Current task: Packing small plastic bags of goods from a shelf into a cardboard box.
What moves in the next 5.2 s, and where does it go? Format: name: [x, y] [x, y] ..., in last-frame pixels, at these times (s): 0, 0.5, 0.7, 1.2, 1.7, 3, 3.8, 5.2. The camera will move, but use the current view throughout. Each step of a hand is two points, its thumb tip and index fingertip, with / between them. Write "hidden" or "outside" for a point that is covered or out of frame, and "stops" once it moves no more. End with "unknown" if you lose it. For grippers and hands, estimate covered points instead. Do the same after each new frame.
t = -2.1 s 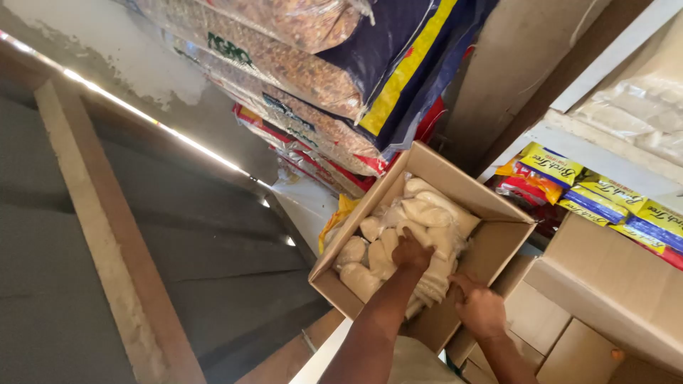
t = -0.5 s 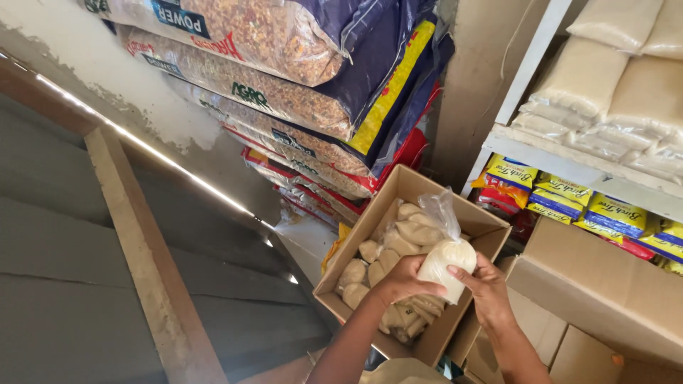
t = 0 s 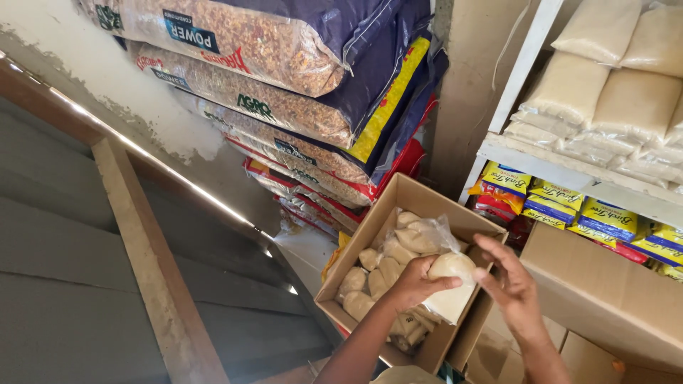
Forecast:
small clear bag of pale sugar: [450, 285] [453, 311] [458, 298] [462, 277] [456, 289] [586, 114] [631, 99] [643, 91]
left hand: [460, 286]/[461, 266] [458, 310]/[466, 285] [462, 302]/[466, 275] [461, 252]/[461, 244] [462, 260]/[460, 249] [565, 107]/[566, 100] [622, 95]/[618, 67] [664, 88]/[673, 57]
right hand: [473, 275]/[486, 238] [485, 284]/[470, 267] [481, 280]/[476, 263] [473, 284]/[472, 266] [457, 306]/[457, 284] [634, 144]/[619, 128] [648, 154]/[651, 139] [609, 164]/[635, 131]

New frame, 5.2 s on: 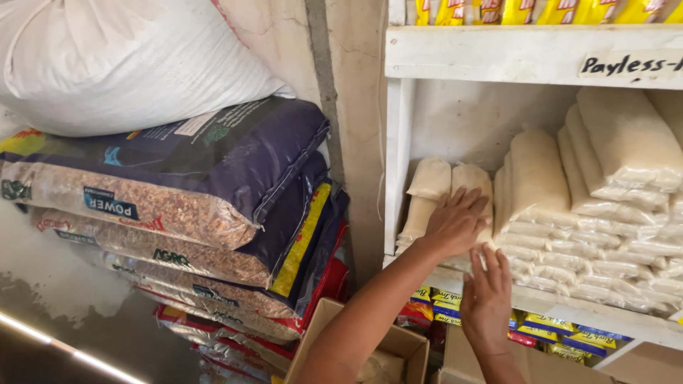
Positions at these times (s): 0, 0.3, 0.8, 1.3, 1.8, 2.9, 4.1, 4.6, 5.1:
small clear bag of pale sugar: [356, 365] [356, 365] [356, 365] [356, 365] [356, 365] [356, 365] [363, 336] [368, 350] [387, 380]
left hand: [487, 220]/[485, 200] [493, 220]/[490, 196] [498, 211]/[497, 190] [494, 204]/[490, 185] [493, 219]/[491, 194] outside [375, 365]/[376, 360] [376, 360]/[367, 358] [384, 359]/[381, 340]
right hand: [472, 277]/[477, 253] [464, 275]/[474, 250] [449, 276]/[469, 246] [458, 270]/[474, 238] [472, 278]/[477, 246] outside outside outside outside

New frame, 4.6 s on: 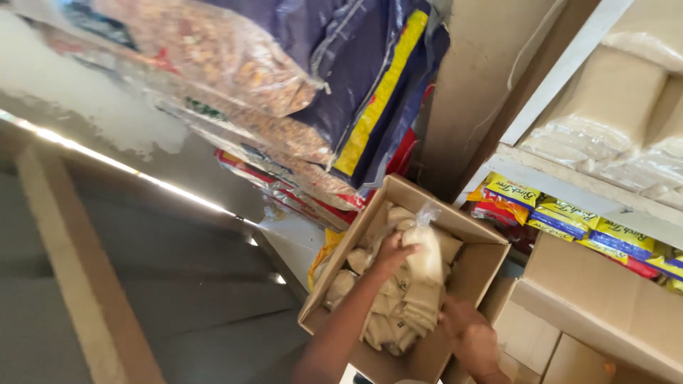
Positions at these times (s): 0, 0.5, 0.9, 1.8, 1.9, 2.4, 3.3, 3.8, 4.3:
small clear bag of pale sugar: [423, 254] [454, 295] [484, 311] [505, 324] [509, 299] [540, 366] [517, 362] outside [505, 335]
left hand: [421, 246]/[412, 243] [442, 268]/[441, 245] [476, 256]/[480, 257] [537, 265]/[535, 251] [517, 274]/[521, 222] outside/[534, 296] [522, 379]/[522, 302] [511, 373]/[523, 320] [525, 348]/[528, 303]
right hand: [441, 320]/[440, 301] [459, 311]/[458, 294] [482, 334]/[478, 298] [482, 315]/[489, 268] [495, 306]/[492, 275] [590, 335]/[590, 296] [566, 308]/[558, 299] [588, 352]/[546, 314] [540, 295]/[537, 271]

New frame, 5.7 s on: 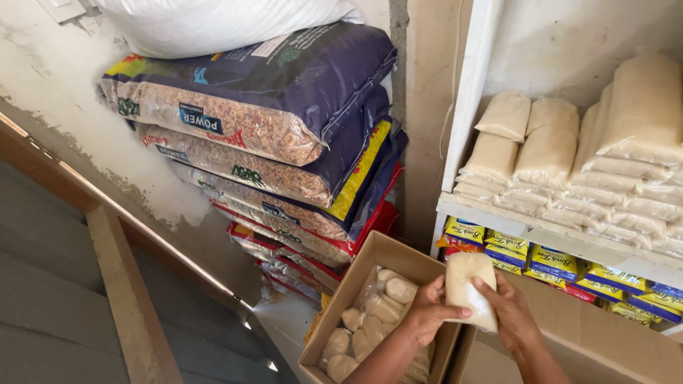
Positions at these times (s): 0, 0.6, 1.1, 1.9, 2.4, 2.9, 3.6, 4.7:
small clear bag of pale sugar: [471, 290] [468, 277] [477, 271] [526, 113] [526, 101] [516, 110] [506, 109] [501, 110]
left hand: [468, 311]/[463, 275] [465, 290]/[462, 274] [468, 269]/[471, 262] [524, 104]/[525, 104] [522, 83]/[513, 77] [501, 96]/[501, 88] [521, 132]/[524, 78] [535, 115]/[534, 79]
right hand: [481, 279]/[480, 264] [475, 293]/[476, 266] [484, 269]/[477, 258] [547, 99]/[552, 95] [542, 89]/[540, 91] [530, 110]/[529, 113] [536, 57]/[521, 80] [569, 116]/[553, 111]

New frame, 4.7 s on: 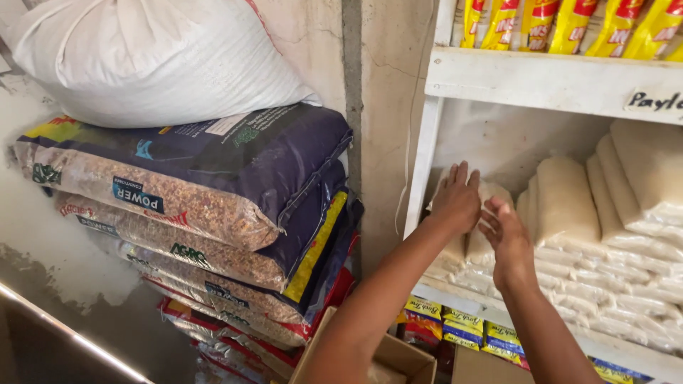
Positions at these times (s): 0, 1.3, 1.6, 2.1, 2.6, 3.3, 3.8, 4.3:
left hand: [478, 201]/[473, 169] outside outside outside outside outside outside outside
right hand: [508, 207]/[493, 200] outside outside outside outside outside outside outside

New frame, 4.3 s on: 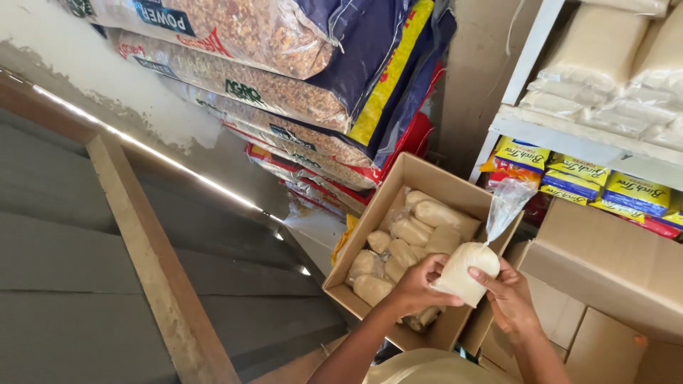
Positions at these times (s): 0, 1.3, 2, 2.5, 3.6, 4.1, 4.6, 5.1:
small clear bag of pale sugar: [466, 273] [468, 263] [483, 250] [481, 255] [493, 290] [503, 306] [502, 290] [503, 271]
left hand: [458, 299]/[452, 265] [469, 255]/[466, 238] [469, 228]/[467, 220] [477, 241]/[475, 223] [498, 281]/[497, 257] [503, 299]/[502, 269] [504, 287]/[500, 261] [496, 281]/[494, 258]
right hand: [474, 271]/[475, 257] [487, 271]/[477, 268] [488, 270]/[480, 257] [486, 277]/[485, 263] [547, 274]/[523, 248] [520, 268]/[514, 246] [520, 271]/[503, 259] [509, 269]/[504, 254]

